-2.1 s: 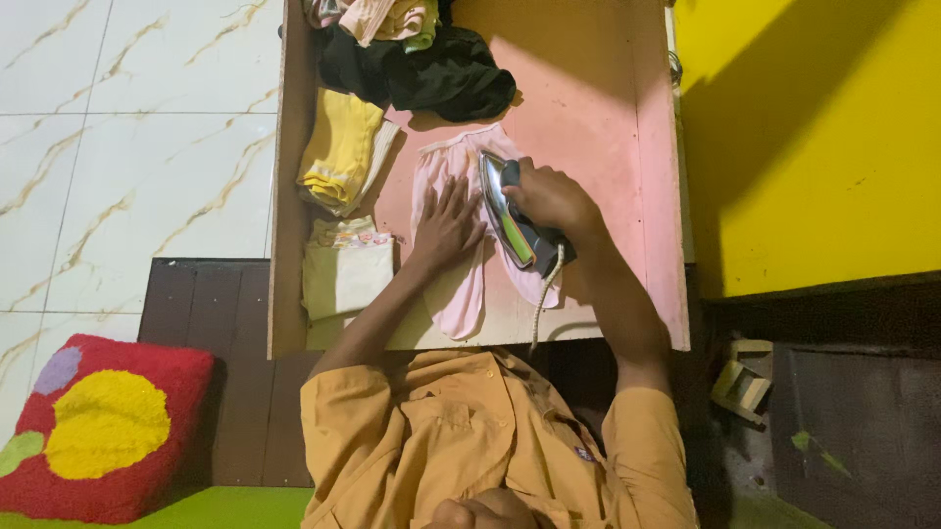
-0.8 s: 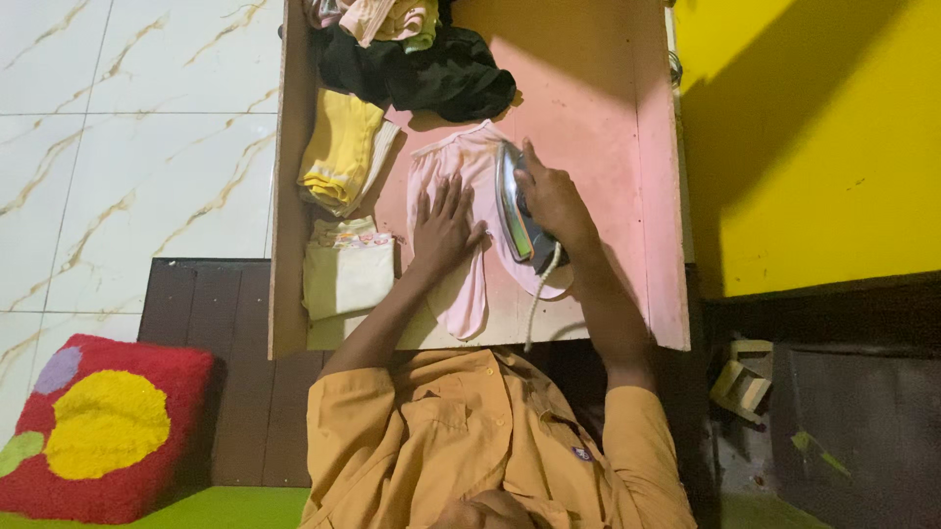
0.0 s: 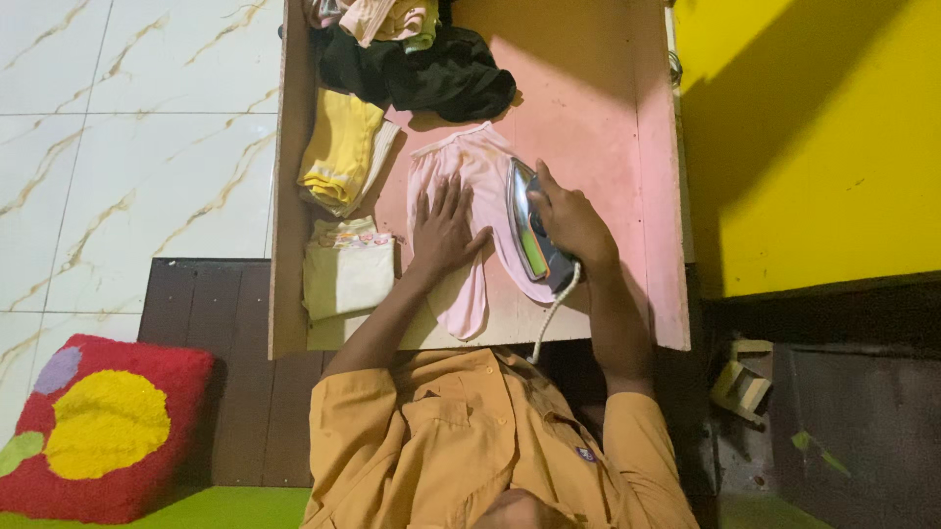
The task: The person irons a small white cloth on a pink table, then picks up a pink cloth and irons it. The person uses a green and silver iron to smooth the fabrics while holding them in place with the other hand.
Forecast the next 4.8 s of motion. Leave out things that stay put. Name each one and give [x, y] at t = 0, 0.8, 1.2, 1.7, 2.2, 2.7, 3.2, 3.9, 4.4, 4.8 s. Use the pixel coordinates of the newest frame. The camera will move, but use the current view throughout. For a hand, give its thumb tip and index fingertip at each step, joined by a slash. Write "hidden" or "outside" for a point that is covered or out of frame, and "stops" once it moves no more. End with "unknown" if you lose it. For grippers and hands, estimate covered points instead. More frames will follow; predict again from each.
green and silver iron: [538, 226] [525, 191] [524, 207] [521, 207] [521, 211] [517, 209] [517, 209] [523, 233] [521, 230] [526, 225]
right hand: [533, 197]/[541, 162] [516, 165]/[527, 127] [510, 177]/[522, 138] [509, 177]/[523, 142] [510, 180]/[524, 144] [508, 177]/[524, 143] [511, 177]/[529, 146] [518, 204]/[539, 174] [512, 199]/[532, 169] [520, 194]/[538, 163]

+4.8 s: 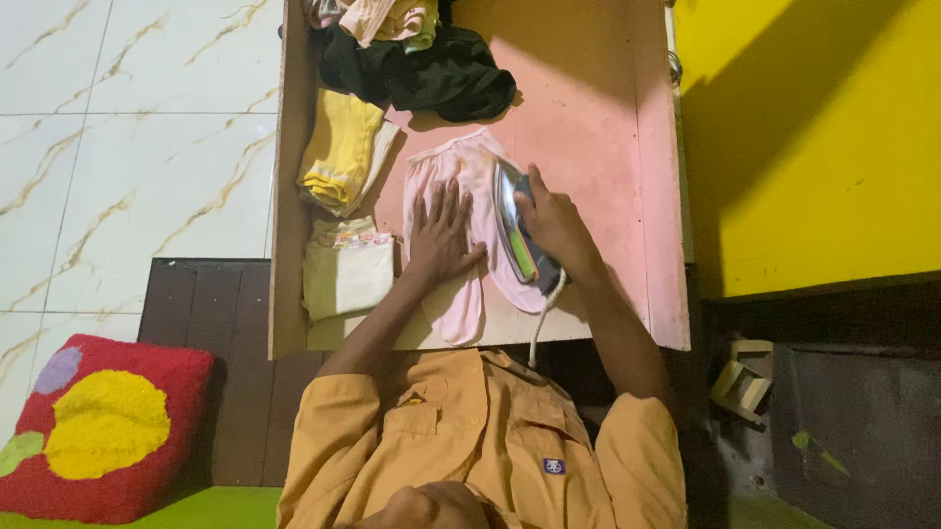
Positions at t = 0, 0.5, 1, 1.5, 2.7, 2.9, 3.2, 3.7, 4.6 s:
green and silver iron: [523, 226] [533, 230] [530, 237] [537, 248] [533, 237] [534, 238] [534, 238] [532, 239] [528, 245]
right hand: [517, 195]/[535, 164] [527, 203]/[546, 171] [523, 210]/[542, 178] [533, 219]/[550, 190] [529, 209]/[561, 180] [522, 214]/[554, 181] [525, 217]/[549, 183] [524, 216]/[549, 184] [526, 228]/[546, 191]

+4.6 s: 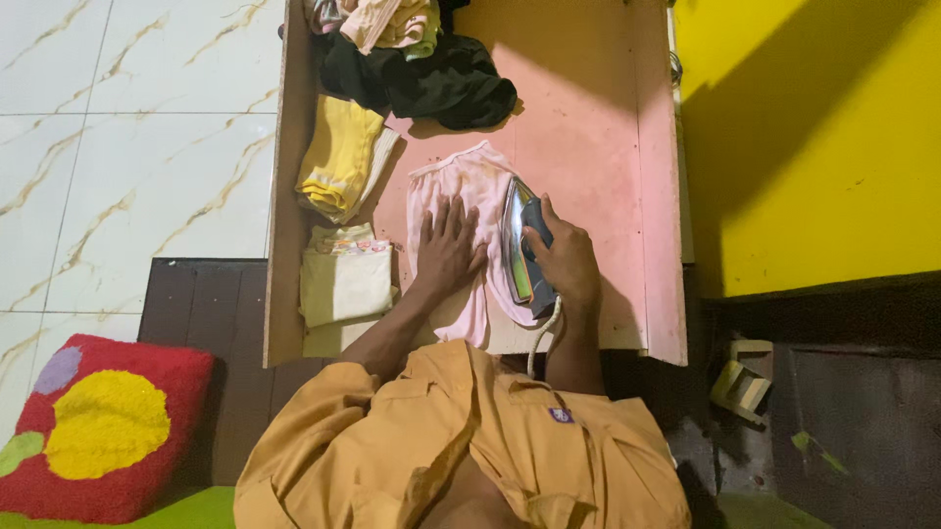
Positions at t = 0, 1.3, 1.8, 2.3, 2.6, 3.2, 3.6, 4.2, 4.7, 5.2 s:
green and silver iron: [528, 247] [528, 250] [526, 245] [508, 225] [509, 228] [517, 239] [518, 234] [520, 230] [523, 231] [529, 240]
left hand: [484, 247]/[473, 208] [488, 246]/[475, 208] [490, 250]/[477, 210] [484, 254]/[470, 199] [482, 253]/[467, 196] stops
right hand: [526, 230]/[546, 194] [523, 236]/[546, 198] [516, 232]/[540, 187] [498, 210]/[511, 169] [500, 210]/[515, 170] [509, 223]/[521, 177] [509, 216]/[524, 170] [511, 209]/[525, 167] [515, 210]/[531, 167] [523, 218]/[542, 177]

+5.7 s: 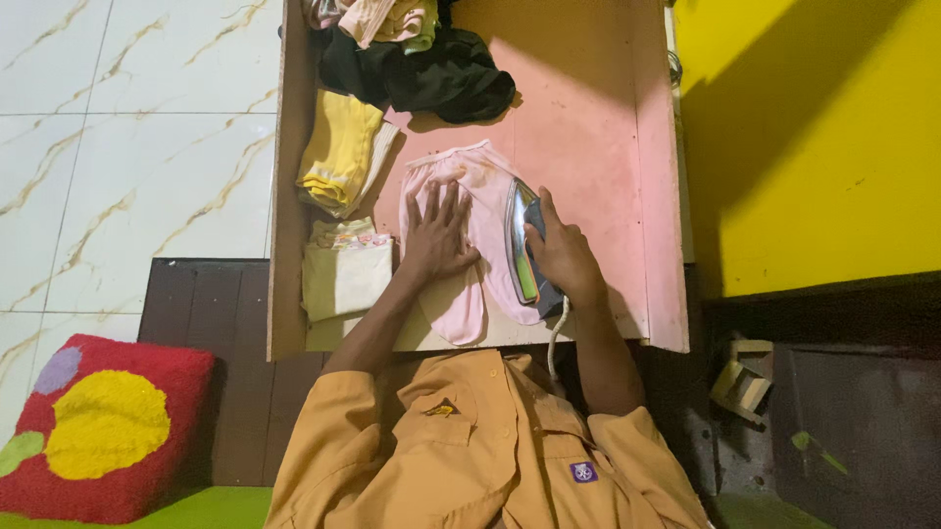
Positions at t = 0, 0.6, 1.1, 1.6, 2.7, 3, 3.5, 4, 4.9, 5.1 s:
green and silver iron: [532, 247] [532, 237] [536, 244] [498, 228] [505, 226] [505, 220] [507, 224] [510, 228] stops
left hand: [475, 252]/[464, 195] [475, 253]/[468, 197] [477, 260]/[468, 198] [458, 225]/[453, 188] [469, 226]/[448, 181] stops
right hand: [526, 228]/[547, 186] [527, 218]/[549, 176] [528, 227]/[549, 175] [486, 214]/[493, 166] [494, 206]/[511, 166] [496, 198]/[512, 158] [496, 201]/[512, 162] [502, 204]/[517, 164] stops

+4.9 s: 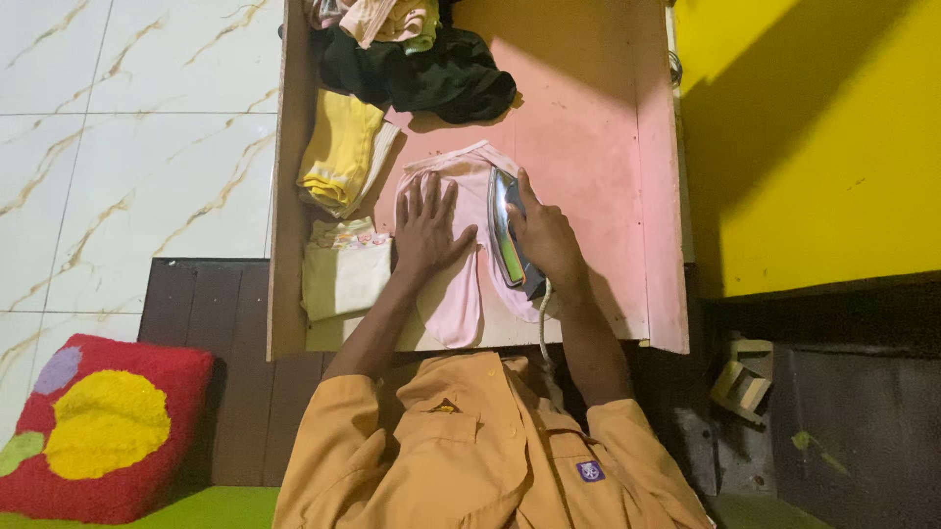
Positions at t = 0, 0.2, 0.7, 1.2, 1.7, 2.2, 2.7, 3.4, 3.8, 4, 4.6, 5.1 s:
green and silver iron: [515, 232] [515, 233] [515, 232] [513, 233] [504, 225] [510, 224] [519, 238] [541, 257] [545, 264] [549, 269] [557, 282] [564, 283]
left hand: [473, 228]/[450, 182] [473, 228]/[450, 182] [473, 228]/[449, 182] [470, 232]/[448, 185] [469, 237]/[447, 190] [469, 239]/[447, 191] [470, 241]/[446, 193] [468, 242]/[446, 195] stops
right hand: [507, 209]/[525, 169] [508, 207]/[524, 168] [508, 207]/[524, 167] [505, 210]/[523, 168] [495, 202]/[509, 162] [502, 201]/[516, 160] [512, 216]/[527, 175] [535, 241]/[551, 199] [539, 249]/[557, 206] [542, 254]/[562, 211] [554, 271]/[574, 226] [562, 267]/[583, 227]

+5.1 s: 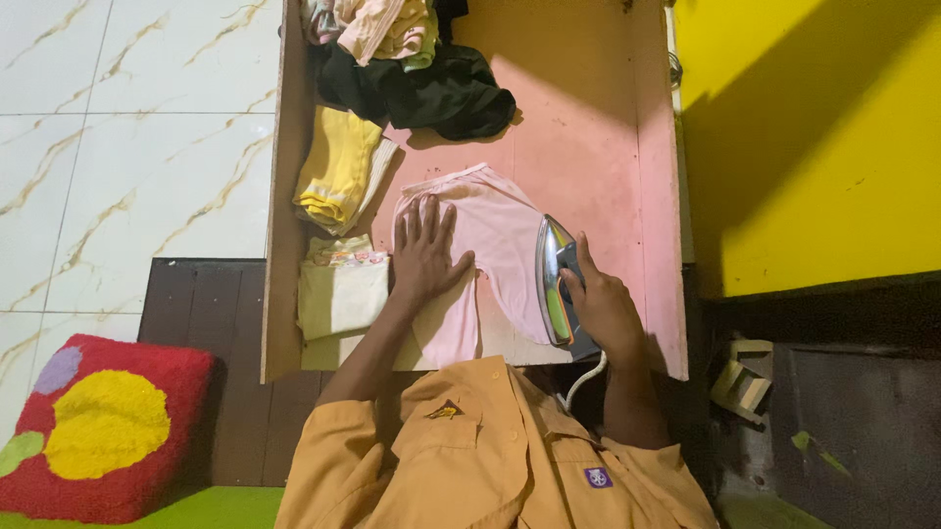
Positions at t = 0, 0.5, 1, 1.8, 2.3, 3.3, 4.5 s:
green and silver iron: [565, 288] [557, 282] [550, 275] [566, 278] [513, 282] [495, 252] [498, 251]
pink baby pants: [473, 256] [473, 260] [473, 260] [474, 260] [466, 247] [454, 233] [454, 235]
left hand: [470, 254]/[449, 205] [471, 259]/[449, 210] [471, 259]/[449, 210] [471, 258]/[450, 210] [455, 227]/[449, 195] [445, 215]/[429, 184] [445, 218]/[430, 185]
right hand: [562, 273]/[582, 233] [549, 271]/[569, 227] [546, 259]/[564, 217] [564, 264]/[583, 222] [504, 272]/[508, 220] [483, 238]/[484, 192] [484, 236]/[476, 193]

